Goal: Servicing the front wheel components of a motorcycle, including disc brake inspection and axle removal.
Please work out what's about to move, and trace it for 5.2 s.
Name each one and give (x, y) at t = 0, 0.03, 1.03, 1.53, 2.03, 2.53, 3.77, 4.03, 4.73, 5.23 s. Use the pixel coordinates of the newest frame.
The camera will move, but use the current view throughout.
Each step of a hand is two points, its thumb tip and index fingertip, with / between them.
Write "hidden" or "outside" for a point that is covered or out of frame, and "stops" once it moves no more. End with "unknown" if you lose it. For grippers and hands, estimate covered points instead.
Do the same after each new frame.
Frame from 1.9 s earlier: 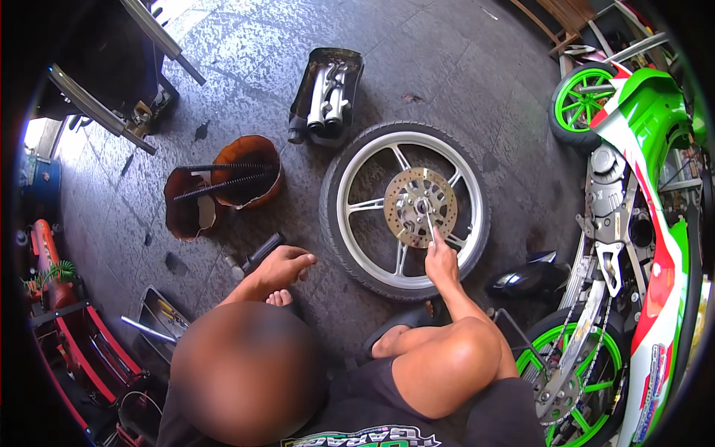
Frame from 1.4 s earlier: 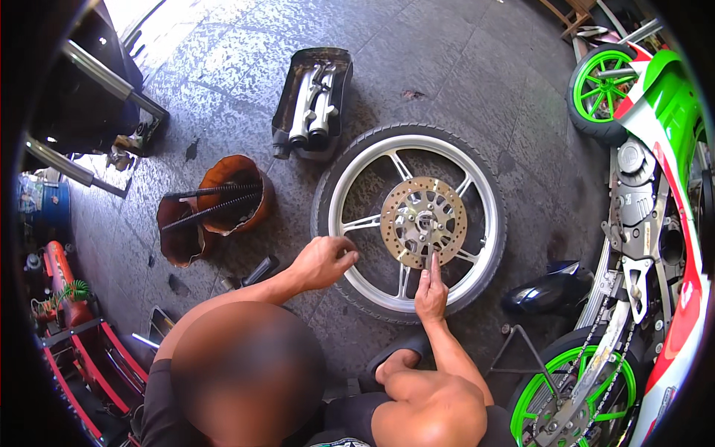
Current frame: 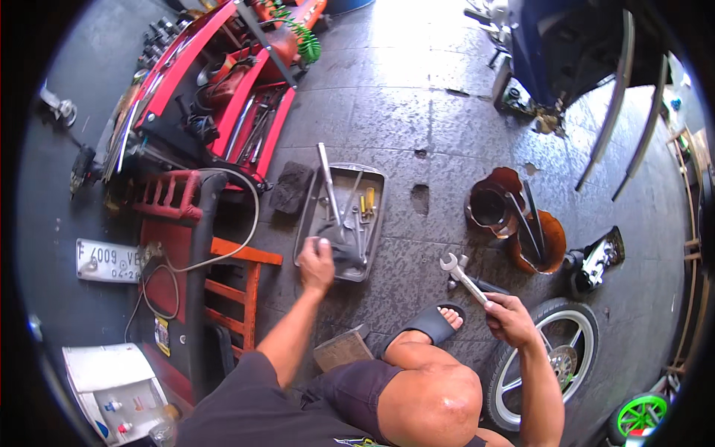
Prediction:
large open-end wrench: (469, 285) (463, 282) (445, 283) (450, 280) (415, 277) (352, 244) stops
dark rag: (338, 248) (346, 250) (417, 283) (443, 238) (316, 251) (307, 244) stops
orange power drill: (227, 85) (227, 85) (227, 85) (227, 85) (227, 85) (227, 85) (225, 82) (199, 87) (204, 101) (203, 106)
left hand: (325, 238)/(321, 238) (332, 242)/(327, 240) (434, 229)/(432, 249) (438, 212)/(430, 209) (311, 231)/(302, 230) (238, 216)/(240, 231) (193, 198)/(188, 207) (189, 202)/(185, 212) (190, 199)/(186, 207) (194, 199)/(190, 210)
right hand: (485, 304)/(475, 299) (477, 301)/(467, 296) (452, 310)/(454, 296) (451, 305)/(453, 291) (417, 291)/(414, 291) (358, 236)/(367, 235) (230, 61)/(238, 53) (205, 99)/(207, 81) (197, 133)/(185, 131) (257, 56)/(258, 59)

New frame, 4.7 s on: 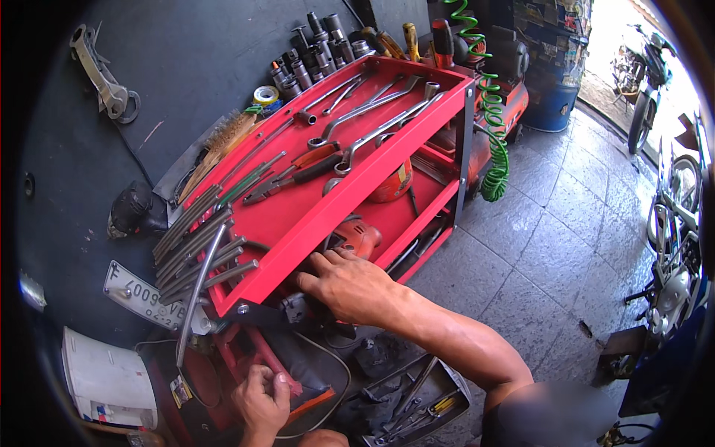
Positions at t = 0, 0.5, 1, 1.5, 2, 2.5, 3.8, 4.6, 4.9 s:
orange power drill: (349, 241) (345, 260) (345, 260) (345, 260) (345, 260) (345, 260) hidden hidden hidden
thin steel punch rod: hidden hidden hidden (422, 169) (464, 204) (511, 280) outside outside outside
left hand: (277, 375)/(270, 379) (283, 377)/(272, 382) (285, 380)/(272, 385) (283, 378)/(272, 382) (284, 375)/(273, 378) (269, 372)/(264, 375) outside outside outside
right hand: (320, 295)/(303, 276) (441, 168)/(440, 171) (435, 167)/(435, 171) (436, 165)/(440, 163) (492, 237)/(486, 231) (540, 308)/(536, 300) outside outside outside

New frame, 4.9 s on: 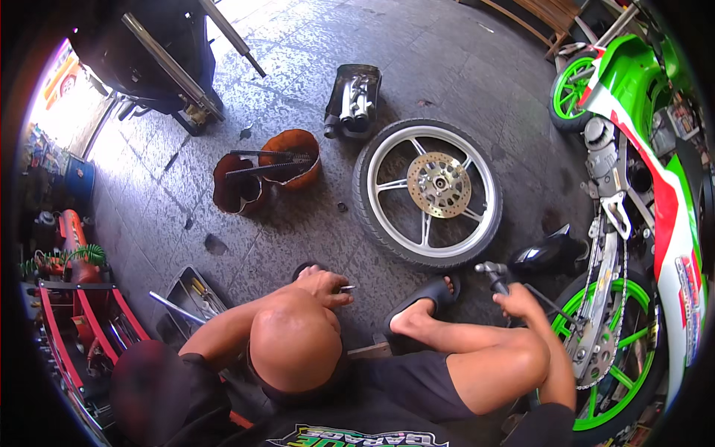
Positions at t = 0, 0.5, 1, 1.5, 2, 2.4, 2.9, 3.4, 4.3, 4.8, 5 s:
silver motorcycle wheel with brake disc: (428, 193) (428, 193) (428, 193) (424, 197) (418, 214) (413, 222) stops
ball-peen hammer: (497, 283) (464, 333) hidden hidden hidden (472, 321) (472, 321) (464, 349) (475, 174) (476, 126) (466, 152)
thin steel punch rod: (344, 287) (306, 266) (295, 249) (286, 232) (411, 174) (428, 180) (432, 192) (429, 196) (427, 188) (426, 189) (432, 194)
small black seal ring: (342, 207) (342, 207) (313, 215) (276, 239) stops
left hand: (341, 304)/(340, 291) (349, 247)/(340, 243) (316, 226)/(298, 219) (287, 235)/(288, 237) (412, 181)/(414, 180) (433, 185)/(434, 185) (437, 194)/(435, 194) (434, 201)/(430, 202) (431, 209)/(427, 177) (432, 207)/(425, 177) (436, 210)/(431, 179)
right hand: (486, 300)/(492, 304) (465, 334)/(470, 331) (469, 312)/(480, 301) (388, 274)/(396, 242) (382, 297)/(391, 270) (376, 300)/(383, 273) (476, 317)/(477, 315) (454, 356)/(465, 363) (478, 218)/(481, 218) (477, 175)/(480, 181) (470, 192)/(479, 201)

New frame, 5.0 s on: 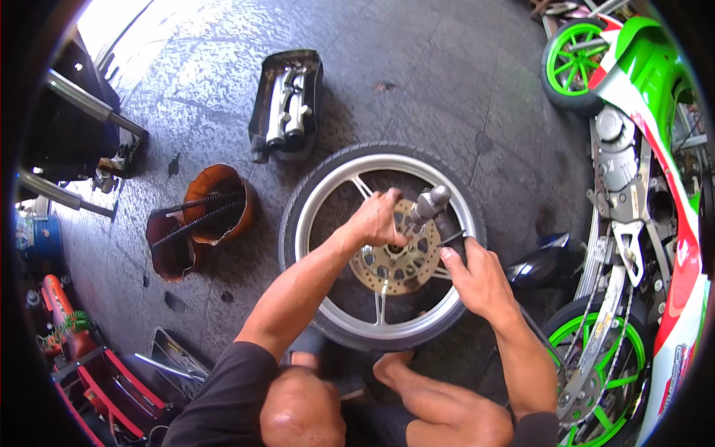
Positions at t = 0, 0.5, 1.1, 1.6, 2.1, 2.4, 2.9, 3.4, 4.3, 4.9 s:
ball-peen hammer: (442, 221) (445, 212) (460, 256) (461, 287) (444, 289) (483, 304) (466, 273) (444, 257) (438, 240) (483, 208)
thin steel punch rod: (400, 212) (398, 206) (434, 247) (425, 250) (425, 249) (424, 247) (417, 235) (415, 234) (419, 227) (417, 225)
left hand: (406, 235)/(397, 190) (403, 235)/(397, 201) (438, 247)/(428, 257) (432, 249)/(420, 253) (431, 249)/(420, 254) (429, 244)/(417, 251) (427, 229)/(417, 239) (425, 233)/(414, 240) (431, 231)/(426, 229) (429, 223)/(416, 232)
right hand: (449, 247)/(463, 249) (450, 245)/(461, 244) (485, 280)/(487, 280) (465, 308)/(469, 301) (457, 315)/(465, 302) (462, 312)/(470, 303) (464, 296)/(473, 287) (455, 281)/(464, 271) (450, 269)/(460, 260) (478, 258)/(484, 250)

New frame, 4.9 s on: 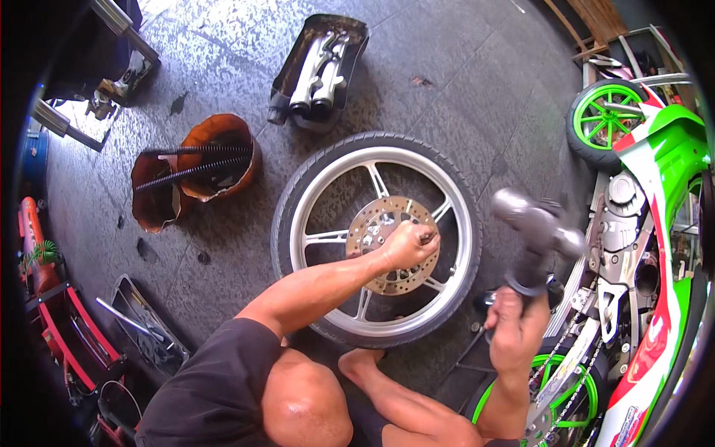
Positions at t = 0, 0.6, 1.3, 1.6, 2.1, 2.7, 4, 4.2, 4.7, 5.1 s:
silver motorcycle wheel with brake disc: (377, 239) (377, 239) (377, 239) (377, 239) (377, 239) (377, 239) (377, 239) (377, 239) (401, 255) (531, 230)
ball-peen hammer: (532, 255) (492, 251) (525, 274) (497, 286) (487, 322) (494, 305) (415, 375) stops
thin steel punch rod: (427, 237) (427, 246) (443, 268) (431, 262) (432, 261) (422, 257) (267, 231) (256, 246) (221, 296) (221, 296)
left hand: (439, 238)/(424, 243) (439, 234)/(433, 233) (451, 273)/(440, 270) (442, 267)/(434, 266) (441, 263)/(428, 263) (431, 253)/(419, 255) (285, 226)/(273, 237) (246, 251)/(235, 255) (295, 251)/(324, 271) (475, 217)/(473, 207)
right hand: (491, 290)/(494, 282) (484, 261)/(486, 260) (512, 295)/(510, 295) (486, 311)/(486, 311) (450, 335)/(459, 325) (463, 319)/(464, 321) (411, 373)/(421, 376) (408, 371)/(422, 371) (431, 361)/(455, 333) (574, 302)/(612, 294)

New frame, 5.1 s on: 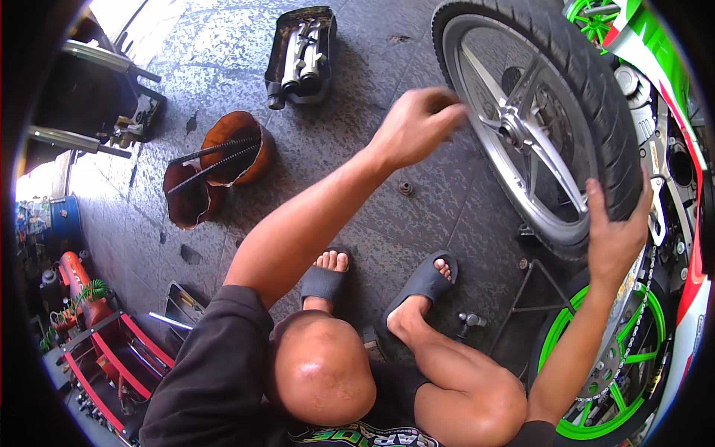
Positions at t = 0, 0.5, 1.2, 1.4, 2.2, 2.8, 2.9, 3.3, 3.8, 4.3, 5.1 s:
silver motorcycle wheel with brake disc: (536, 125) (554, 110) hidden hidden (546, 76) (515, 51) (509, 49) (529, 74) (437, 205) (422, 185) (432, 170)
small metal spacer sleeve: hidden (379, 165) (301, 147) stops
round wheel bearing: (406, 188) (406, 188) (406, 188) (406, 188) (315, 163) (309, 164) stops
left hand: (462, 117)/(463, 114) (385, 169)/(378, 160) (345, 181)/(331, 168) (408, 205)/(401, 180) (323, 169)/(308, 161) outside outside (416, 240)/(412, 229) (310, 249)/(312, 255) (278, 291)/(279, 293) (276, 323)/(276, 323)
right hand: (603, 181)/(644, 164) (635, 115)/(648, 106) unknown

